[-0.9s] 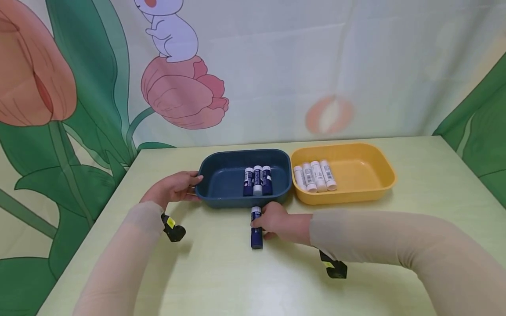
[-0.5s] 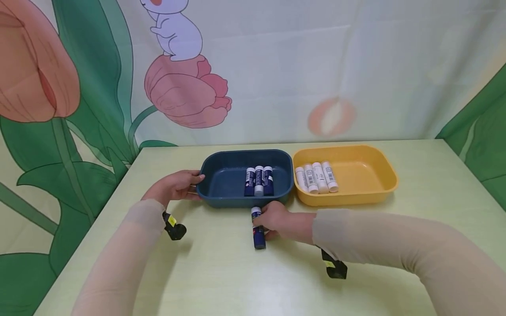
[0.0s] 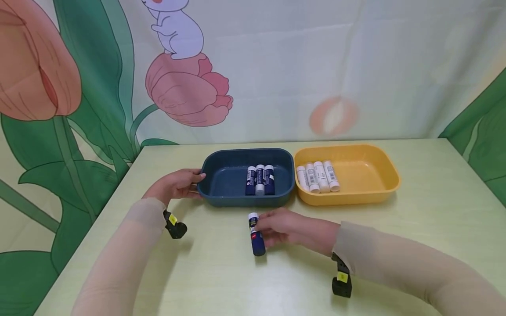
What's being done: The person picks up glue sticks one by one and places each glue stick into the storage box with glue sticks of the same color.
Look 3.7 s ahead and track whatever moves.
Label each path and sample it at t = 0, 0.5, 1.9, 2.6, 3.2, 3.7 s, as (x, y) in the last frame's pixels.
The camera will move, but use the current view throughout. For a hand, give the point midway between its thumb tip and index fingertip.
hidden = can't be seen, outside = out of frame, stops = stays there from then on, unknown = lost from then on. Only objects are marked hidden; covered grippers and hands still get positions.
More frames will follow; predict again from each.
dark blue glue stick: (256, 234) (271, 198) (273, 150) (277, 180) stops
dark blue glue stick: (251, 181) (251, 181) (251, 181) (251, 181) (240, 182) (215, 183)
right hand: (249, 218) (261, 183) (263, 148) (267, 169) (265, 176) (263, 158)

